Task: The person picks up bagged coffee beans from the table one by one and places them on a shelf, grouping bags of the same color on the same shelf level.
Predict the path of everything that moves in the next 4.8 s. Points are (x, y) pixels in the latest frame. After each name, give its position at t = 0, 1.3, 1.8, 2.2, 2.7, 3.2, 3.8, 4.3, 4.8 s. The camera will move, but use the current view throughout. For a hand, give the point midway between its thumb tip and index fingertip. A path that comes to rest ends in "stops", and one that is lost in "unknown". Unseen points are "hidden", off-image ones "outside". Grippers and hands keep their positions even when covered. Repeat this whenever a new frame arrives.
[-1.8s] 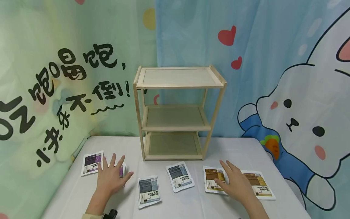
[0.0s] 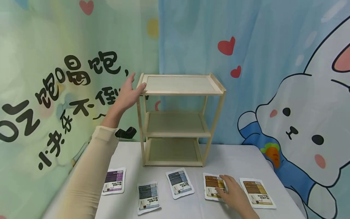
brown and white coffee bag: (215, 187) (214, 184) (210, 168) (209, 147) (201, 106) (182, 79) (168, 72) (161, 77) (158, 81)
right hand: (226, 176) (220, 178) (217, 162) (216, 142) (210, 103) (192, 78) (178, 72) (172, 75) (171, 79)

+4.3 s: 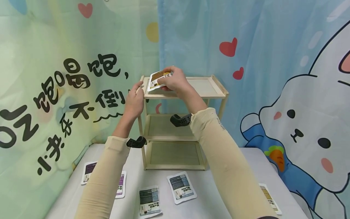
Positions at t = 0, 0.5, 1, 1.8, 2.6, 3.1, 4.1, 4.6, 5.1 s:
right hand: (173, 77) (171, 81) (172, 82) (190, 81) (218, 95) (236, 121) (263, 175) unknown

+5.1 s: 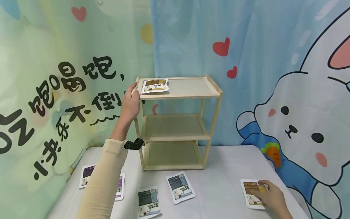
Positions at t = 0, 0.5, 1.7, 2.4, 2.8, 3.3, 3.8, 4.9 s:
brown and white coffee bag: (253, 191) (251, 189) (239, 153) (230, 113) (216, 92) (202, 78) (195, 75) (191, 83)

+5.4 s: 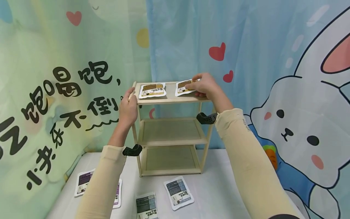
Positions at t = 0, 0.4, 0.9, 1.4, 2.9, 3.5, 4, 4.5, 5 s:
gray-blue and white coffee bag: (179, 193) (179, 193) (179, 193) (179, 193) (179, 193) (179, 193) (176, 190) (173, 190) (170, 188)
right hand: (200, 85) (199, 86) (202, 85) (204, 85) (201, 147) (198, 175) (192, 182) (187, 183) (183, 181)

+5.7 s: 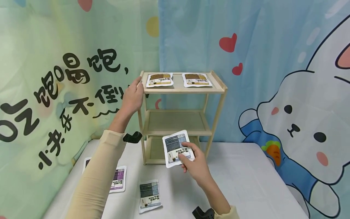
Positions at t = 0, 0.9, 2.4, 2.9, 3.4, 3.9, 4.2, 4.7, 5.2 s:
gray-blue and white coffee bag: (178, 148) (163, 118) (159, 121) stops
gray-blue and white coffee bag: (150, 196) (150, 196) (150, 196) (150, 196) (150, 196) (150, 196) (150, 196) (149, 195) (157, 187)
right hand: (191, 147) (177, 117) (173, 120) (175, 121) (176, 142) (173, 172) (168, 183) (163, 189) (171, 178)

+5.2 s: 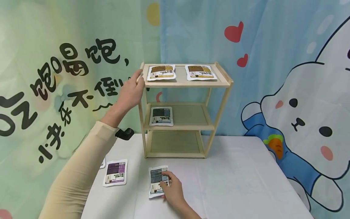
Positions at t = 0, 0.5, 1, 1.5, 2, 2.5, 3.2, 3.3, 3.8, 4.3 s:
gray-blue and white coffee bag: (159, 181) (167, 169) (177, 156) (190, 135) (194, 116) (191, 110) (192, 113) stops
right hand: (173, 173) (181, 162) (191, 149) (204, 130) (207, 112) (205, 106) (206, 108) (205, 108) (206, 110) (209, 110)

